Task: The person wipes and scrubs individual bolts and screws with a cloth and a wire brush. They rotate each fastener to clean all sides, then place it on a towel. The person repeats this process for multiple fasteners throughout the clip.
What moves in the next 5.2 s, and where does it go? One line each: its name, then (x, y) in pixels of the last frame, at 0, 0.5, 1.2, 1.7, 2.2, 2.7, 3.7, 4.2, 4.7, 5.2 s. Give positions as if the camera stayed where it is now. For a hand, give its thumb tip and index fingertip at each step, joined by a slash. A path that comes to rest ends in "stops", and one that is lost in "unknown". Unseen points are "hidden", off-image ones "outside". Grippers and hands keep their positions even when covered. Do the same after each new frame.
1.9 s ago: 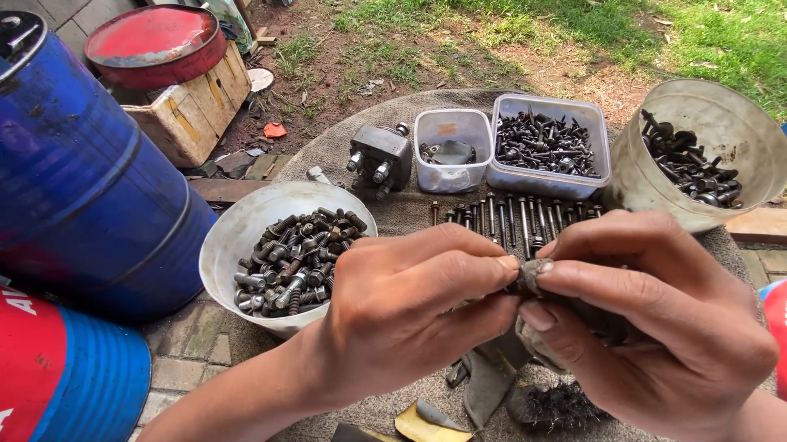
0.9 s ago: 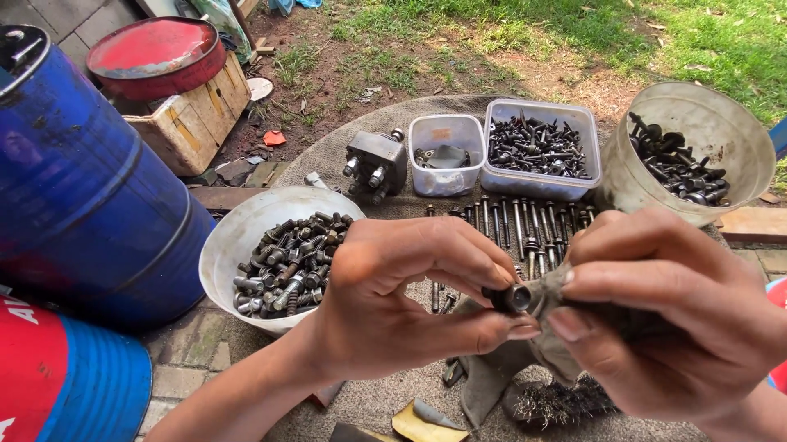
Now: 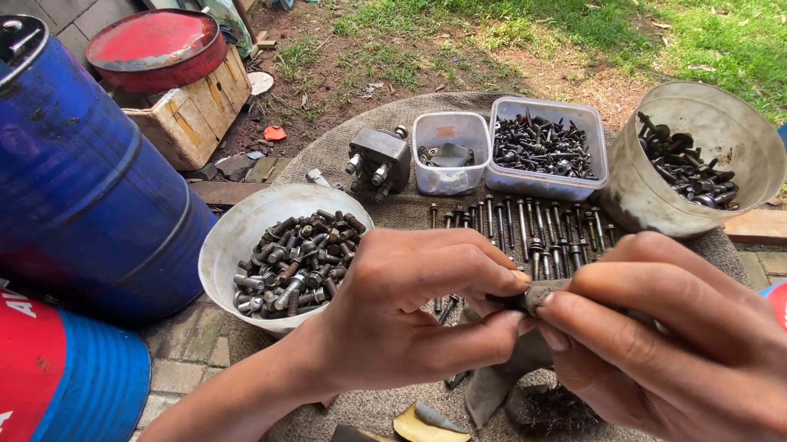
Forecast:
short hex-head bolt with washer: (512, 300) (520, 310) (542, 312) (525, 289) (527, 305) (534, 309) (533, 284) (527, 277) (531, 271) (534, 281)
grey-green wiping cloth: (559, 301) (557, 304) (582, 317) (581, 310) (556, 296) (566, 320) (560, 302) (559, 300) (587, 304) (600, 313)
left hand: (530, 319)/(518, 295) (530, 326)/(533, 300) (546, 337)/(573, 293) (533, 313)/(543, 270) (533, 335)/(547, 292) (516, 320)/(551, 279) (497, 294)/(515, 291) (491, 287)/(512, 294) (510, 283)/(521, 255) (516, 294)/(510, 260)
right hand: (546, 327)/(545, 295) (550, 331)/(543, 306) (601, 335)/(583, 307) (535, 303)/(549, 278) (542, 339)/(551, 308) (528, 332)/(561, 295) (548, 300)/(551, 278) (549, 292)/(548, 277) (545, 292)/(558, 276) (545, 298)/(571, 278)

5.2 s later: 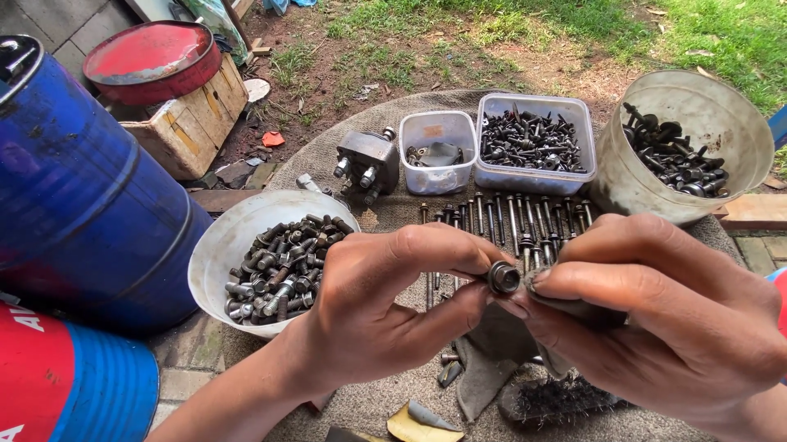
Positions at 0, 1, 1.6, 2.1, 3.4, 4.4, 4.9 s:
short hex-head bolt with washer: (503, 277) (491, 270) (484, 303) (498, 306) (497, 328) (500, 314) (500, 288)
grey-green wiping cloth: (572, 307) (557, 315) (511, 319) (556, 321) (518, 311) (530, 316) (531, 313)
left hand: (486, 291)/(479, 258) (475, 295)/(485, 281) (485, 298)/(488, 282) (494, 304)/(471, 278) (471, 314)/(477, 331) (500, 331)/(480, 316) (479, 311)/(482, 278)
right hand: (519, 294)/(543, 273) (503, 288)/(510, 273) (499, 315)/(507, 294) (545, 336)/(559, 311) (503, 357)/(529, 338) (521, 346)/(530, 310) (528, 344)/(536, 308)

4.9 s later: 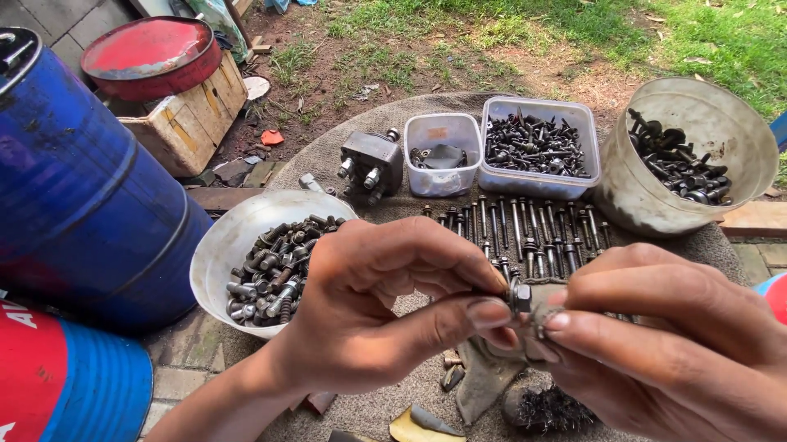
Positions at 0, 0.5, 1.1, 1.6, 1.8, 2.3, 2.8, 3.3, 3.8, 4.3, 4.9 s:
short hex-head bolt with washer: (518, 298) (524, 326) (524, 338) (529, 341) (526, 338) (518, 343) (525, 309) (515, 309) (514, 298) (508, 270) (542, 324)
grey-green wiping cloth: (544, 322) (545, 332) (542, 337) (540, 353) (544, 356) (567, 345) (550, 323) (559, 351) (556, 365) (581, 348) (569, 342)
left hand: (496, 321)/(498, 287) (500, 321)/(507, 307) (506, 331)/(511, 321) (510, 329)/(517, 317) (499, 335)/(507, 318) (495, 347)/(493, 313) (500, 320)/(490, 294) (494, 315)/(490, 320) (488, 314)/(498, 317) (500, 286)/(506, 248) (522, 328)/(541, 315)
right hand: (540, 353)/(550, 318) (541, 369)/(546, 330) (543, 362)/(547, 345) (523, 367)/(554, 336) (535, 392)/(554, 339) (548, 361)/(589, 348) (531, 346)/(553, 308) (531, 328)/(542, 308) (555, 315)/(537, 313) (591, 286)/(564, 282) (562, 322)/(556, 323)

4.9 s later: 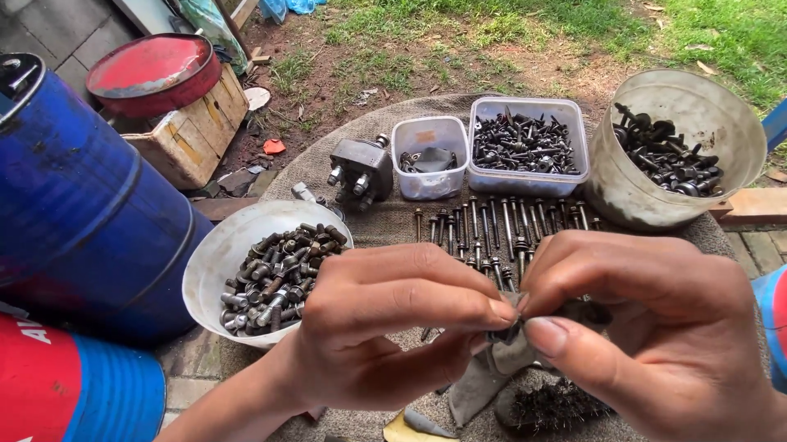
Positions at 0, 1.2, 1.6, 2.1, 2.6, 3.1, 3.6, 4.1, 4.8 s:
short hex-head bolt with washer: (507, 324) (485, 313) (490, 326) (488, 314) (478, 298) (476, 297) (476, 315) (494, 346) (496, 309)
grey-green wiping cloth: (535, 341) (510, 339) (483, 390) stops
left hand: (488, 329)/(504, 316) (474, 323)/(484, 288) (476, 333)/(493, 306) (461, 320)/(464, 315) (446, 319)/(455, 314) (450, 318)/(454, 309) (476, 319)/(463, 297) (462, 358)/(486, 328) (467, 312)/(490, 296)
right hand: (529, 322)/(528, 322) (531, 324)/(557, 317) (530, 369)/(517, 321) (508, 355)/(524, 329) (614, 419)/(501, 307) (626, 399)/(490, 306) (600, 352)/(544, 321) (543, 359)/(568, 368) (500, 303)/(514, 321)

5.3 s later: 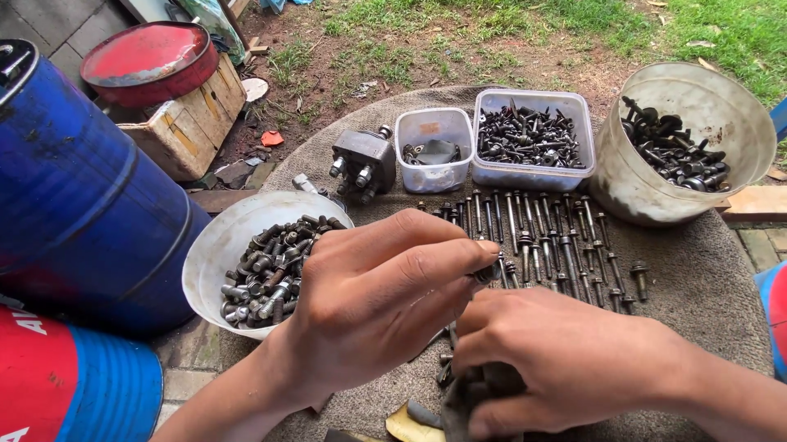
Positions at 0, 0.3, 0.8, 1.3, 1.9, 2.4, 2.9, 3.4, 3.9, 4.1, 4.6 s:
short hex-head bolt with washer: (487, 271) (482, 274) (505, 294) (512, 297) (507, 312) (515, 330) (511, 338) (525, 333) (513, 337) stops
grey-green wiping cloth: (482, 393) (467, 409) (562, 352) (504, 343) (502, 355) (529, 378) (509, 371) (526, 378) (533, 361) (527, 366) (522, 363)
left hand: (471, 269)/(489, 246) (473, 272)/(488, 250) (480, 301)/(507, 274) (479, 306)/(506, 279) (477, 329)/(497, 315) (493, 336)/(498, 326) (495, 352)/(495, 336) (503, 341)/(512, 336) (506, 343)/(493, 336) (506, 343)/(498, 336) (505, 331)/(502, 339)
right hand: (474, 433)/(481, 385) outside (548, 293)/(553, 270) (538, 320)/(537, 292) (522, 312)/(541, 305) (523, 329)/(562, 328) (529, 328)/(564, 330) (535, 339)/(576, 338) (534, 337)/(563, 323) (522, 347)/(552, 332) (518, 348)/(537, 325)

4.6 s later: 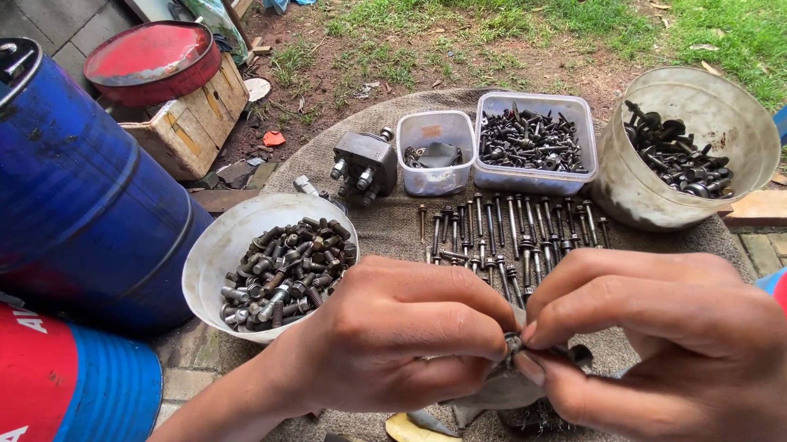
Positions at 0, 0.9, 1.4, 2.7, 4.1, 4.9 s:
short hex-head bolt with washer: (510, 349) (504, 342) (497, 347) (506, 368) (507, 351) (505, 339)
grey-green wiping cloth: (519, 381) (514, 380) (509, 384) (523, 402) (522, 393) (525, 392)
left hand: (502, 346)/(499, 353) (495, 334)/(488, 340) (487, 348)/(487, 344) (492, 373)/(490, 358) (488, 350)/(503, 339) (477, 355)/(508, 354)
right hand: (515, 361)/(535, 338) (509, 347)/(522, 333) (509, 355)/(515, 349) (547, 374)/(546, 358) (520, 341)/(527, 353) (521, 345)/(533, 356)

